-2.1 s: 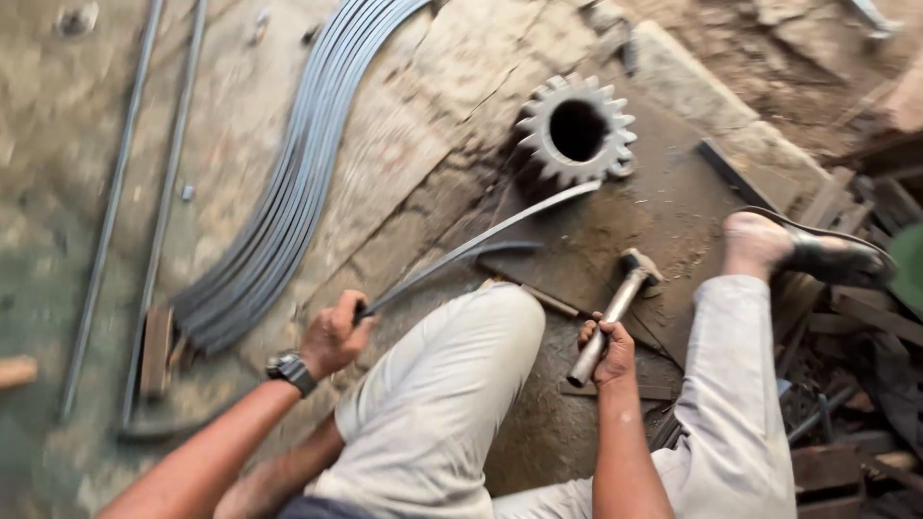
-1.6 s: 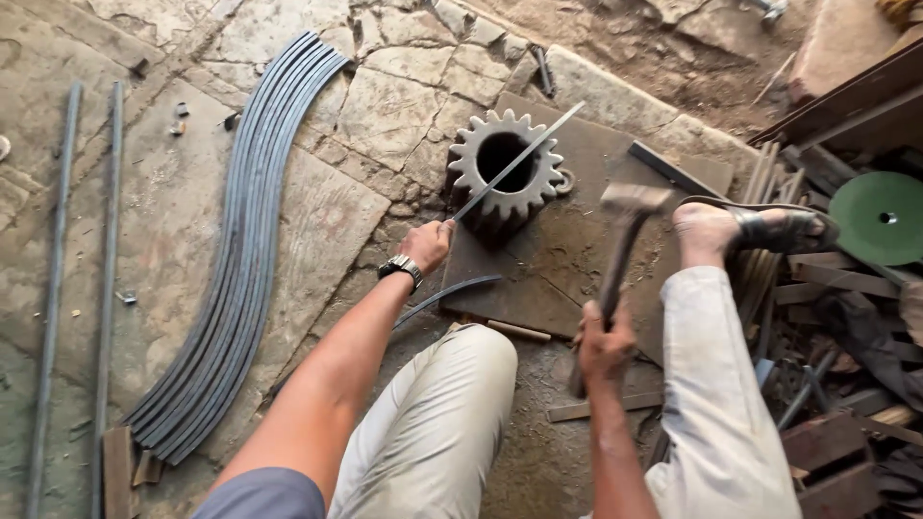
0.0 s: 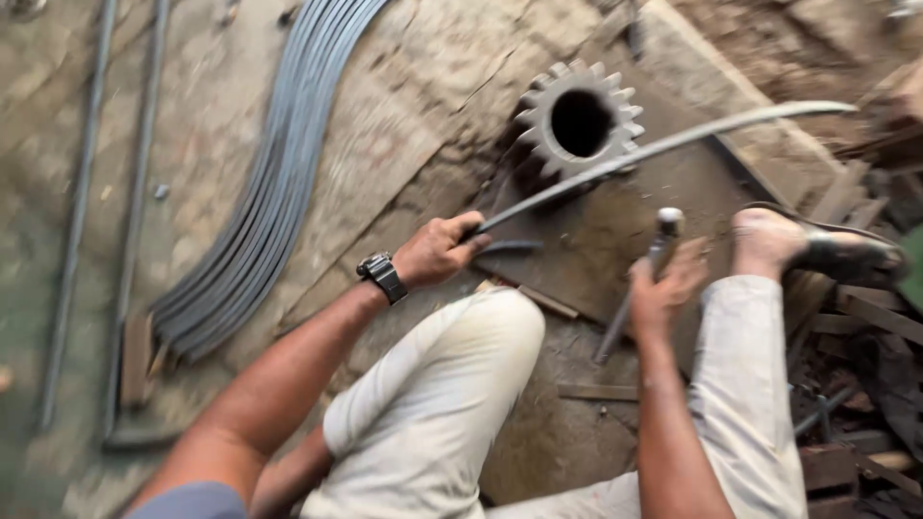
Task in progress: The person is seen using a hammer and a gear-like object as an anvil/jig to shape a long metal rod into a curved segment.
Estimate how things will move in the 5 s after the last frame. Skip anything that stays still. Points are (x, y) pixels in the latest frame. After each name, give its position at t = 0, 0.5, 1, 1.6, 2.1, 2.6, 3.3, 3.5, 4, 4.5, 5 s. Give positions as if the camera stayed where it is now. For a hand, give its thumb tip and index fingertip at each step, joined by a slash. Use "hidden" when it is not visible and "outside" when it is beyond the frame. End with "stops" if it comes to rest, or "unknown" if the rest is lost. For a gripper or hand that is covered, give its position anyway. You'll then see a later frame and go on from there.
metal-handled hammer: (648, 274) (619, 263) stops
long thin metal rod: (473, 232) (321, 341) (317, 351) (321, 353) (322, 347) (327, 344) (319, 340) (317, 338) (303, 334) (302, 338) (353, 295)
left hand: (484, 241)/(477, 237) (333, 350)/(327, 343) (332, 350)/(322, 348) (334, 353)/(329, 347) (333, 348)/(329, 340) (341, 345)/(333, 337) (331, 343)/(323, 333) (329, 342)/(321, 335) (300, 344)/(294, 334) (302, 346)/(295, 334) (357, 296)/(360, 284)
right hand: (642, 262)/(701, 242) (546, 234)/(549, 214) (529, 250)/(530, 239) (533, 248)/(528, 236) (535, 249)/(531, 240) (521, 248)/(509, 239) (613, 302)/(626, 297) (586, 305)/(612, 296) (622, 299)/(679, 294) (588, 380)/(629, 360) (570, 382)/(613, 354)

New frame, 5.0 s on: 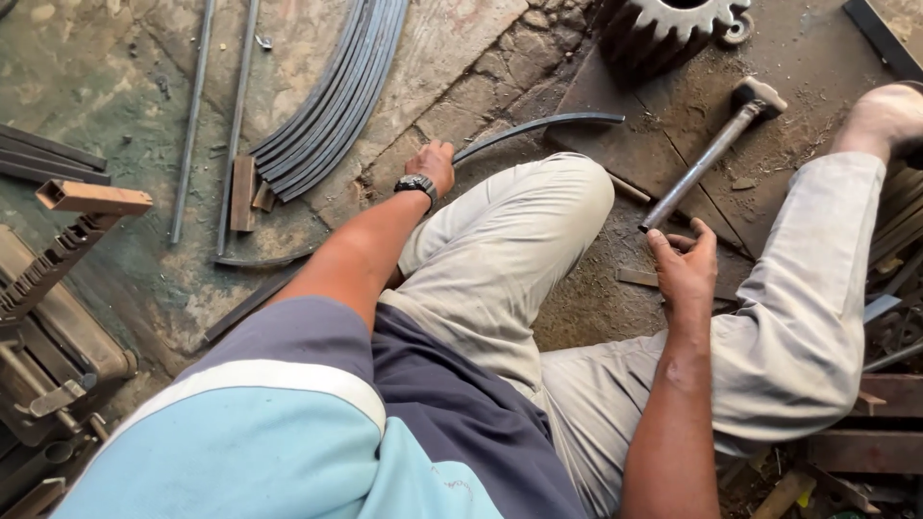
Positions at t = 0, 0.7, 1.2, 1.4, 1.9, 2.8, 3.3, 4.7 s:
long thin metal rod: (440, 164) (443, 167) (373, 209) (383, 197) (383, 194) (380, 109) outside (659, 27)
left hand: (444, 165)/(447, 155) (452, 166)/(452, 158) (367, 219)/(366, 206) (356, 223)/(353, 213) (366, 216)/(369, 218) (355, 107)/(360, 131) outside (579, 67)/(558, 96)
right hand: (649, 236)/(696, 220) (644, 236)/(685, 222) (640, 231)/(679, 213) (630, 231)/(671, 215) (633, 228)/(666, 214) (637, 242)/(675, 225) (669, 225)/(709, 225) (694, 184)/(681, 203)

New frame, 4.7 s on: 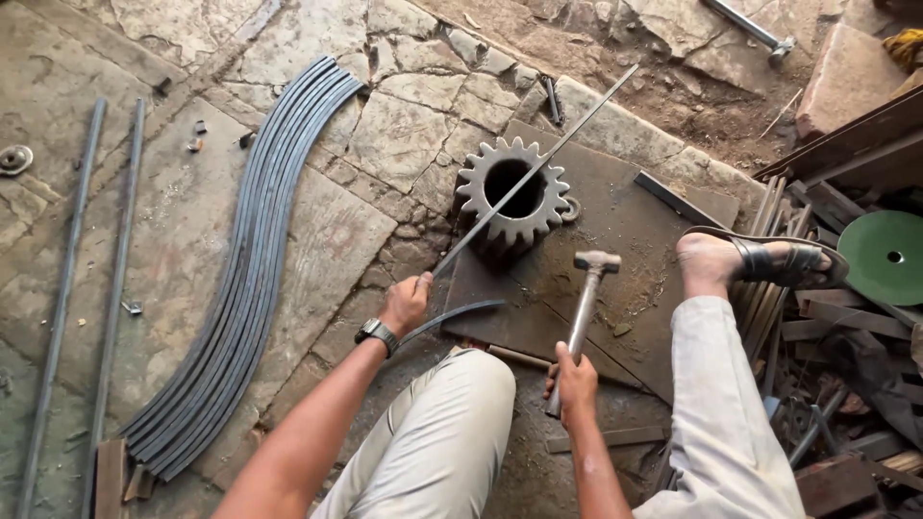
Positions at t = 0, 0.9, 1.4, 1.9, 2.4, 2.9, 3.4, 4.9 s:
metal-handled hammer: (581, 320) (568, 235) (832, 365) (654, 192) (554, 245) (832, 316) (747, 175) (608, 181)
long thin metal rod: (483, 223) (485, 233) (470, 247) (462, 250) (445, 266) (438, 269) (433, 283) (424, 297)
left hand: (428, 272)/(421, 294) (441, 279)/(433, 298) (427, 297)/(416, 322) (422, 294)/(411, 315) (401, 315)/(392, 343) (391, 325)/(381, 347) (384, 340)/(373, 358) (371, 366)/(365, 384)
right hand: (562, 342)/(559, 359) (552, 283)/(558, 303) (678, 312)/(669, 263) (607, 281)/(601, 291) (534, 296)/(553, 307) (612, 243)/(609, 234) (661, 257)/(642, 259) (577, 251)/(572, 259)

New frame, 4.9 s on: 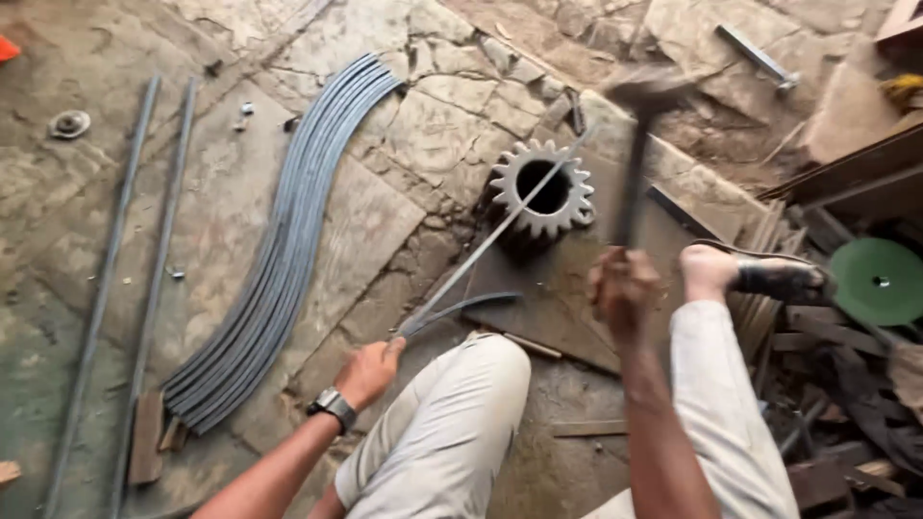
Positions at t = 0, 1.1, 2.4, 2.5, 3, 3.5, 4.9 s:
metal-handled hammer: (633, 187) (698, 181) (816, 209) (870, 314) (631, 214) (578, 219) (602, 318)
long thin metal rod: (451, 281) (446, 295) (430, 310) (430, 318) (417, 317) (414, 317) (390, 309)
left hand: (399, 340)/(389, 357) (389, 370)/(379, 394) (353, 404)/(340, 435) (354, 410)/(337, 446) (346, 405)/(332, 434) (339, 412)/(321, 448) (326, 357)/(318, 398)
right hand: (603, 247)/(596, 255) (620, 251)/(615, 247) (707, 293)/(679, 268) (728, 303)/(706, 256) (616, 265)/(601, 281) (580, 257)/(596, 268) (570, 348)/(574, 363)

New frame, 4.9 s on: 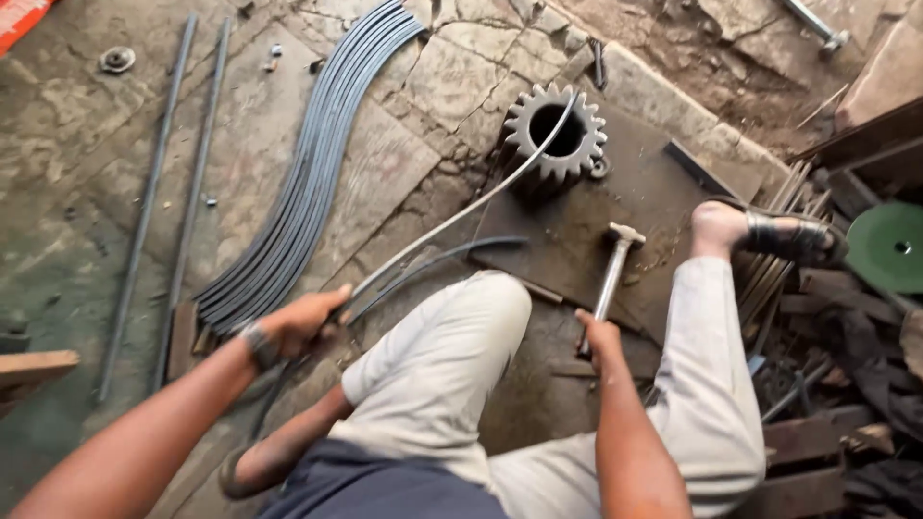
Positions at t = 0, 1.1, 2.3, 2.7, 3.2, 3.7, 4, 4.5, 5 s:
metal-handled hammer: (610, 283) (586, 309) (803, 169) (593, 187) (713, 129) (737, 94) (639, 132) (701, 96) (599, 189)
long thin metal rod: (408, 251) (526, 178) (522, 184) (497, 209) (486, 213) (472, 224) (458, 238) (440, 244) (428, 250)
left hand: (349, 290)/(340, 324) (484, 211)/(468, 234) (465, 230)/(451, 255) (456, 246)/(445, 267) (434, 264)/(421, 289) (422, 272)/(410, 300) (416, 281)/(399, 316) (394, 291)/(379, 329) (379, 297)/(365, 338)
right hand: (577, 310)/(580, 325) (579, 306)/(582, 303) (718, 148)/(777, 124) (582, 203)/(611, 177) (605, 175)/(635, 156) (669, 168)/(693, 150) (605, 187)/(609, 182) (639, 188)/(696, 155) (578, 230)/(609, 201)

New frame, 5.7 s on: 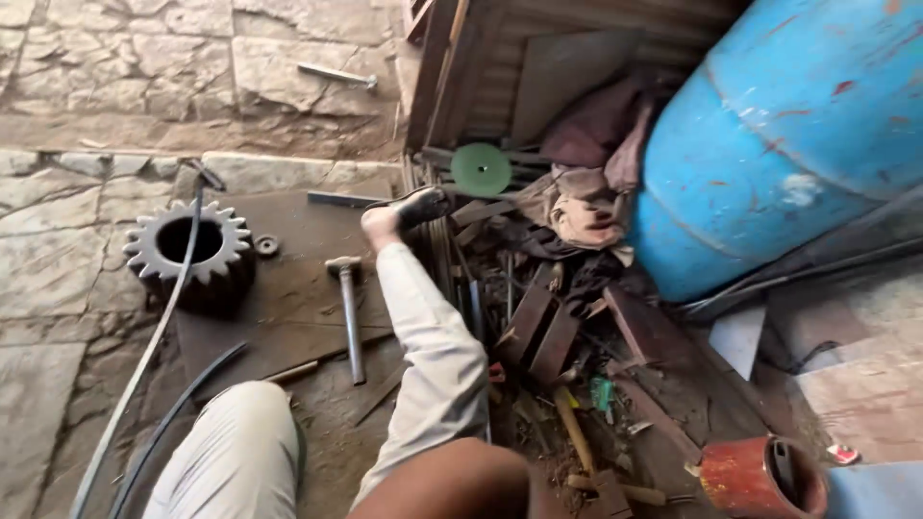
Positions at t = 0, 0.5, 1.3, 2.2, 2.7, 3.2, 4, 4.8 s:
long thin metal rod: (127, 394) (164, 432) (66, 355) (50, 307) (48, 304) (57, 360) outside outside
left hand: (240, 411)/(241, 415) outside/(144, 514) (59, 344)/(90, 336) outside/(38, 295) outside/(27, 291) (60, 347)/(68, 371) outside outside
right hand: (152, 257)/(209, 159) (245, 470)/(212, 428) (447, 433)/(447, 384) (462, 444)/(461, 395) (466, 447)/(471, 399) (486, 410)/(495, 363) (206, 322)/(166, 294) (246, 322)/(242, 317)

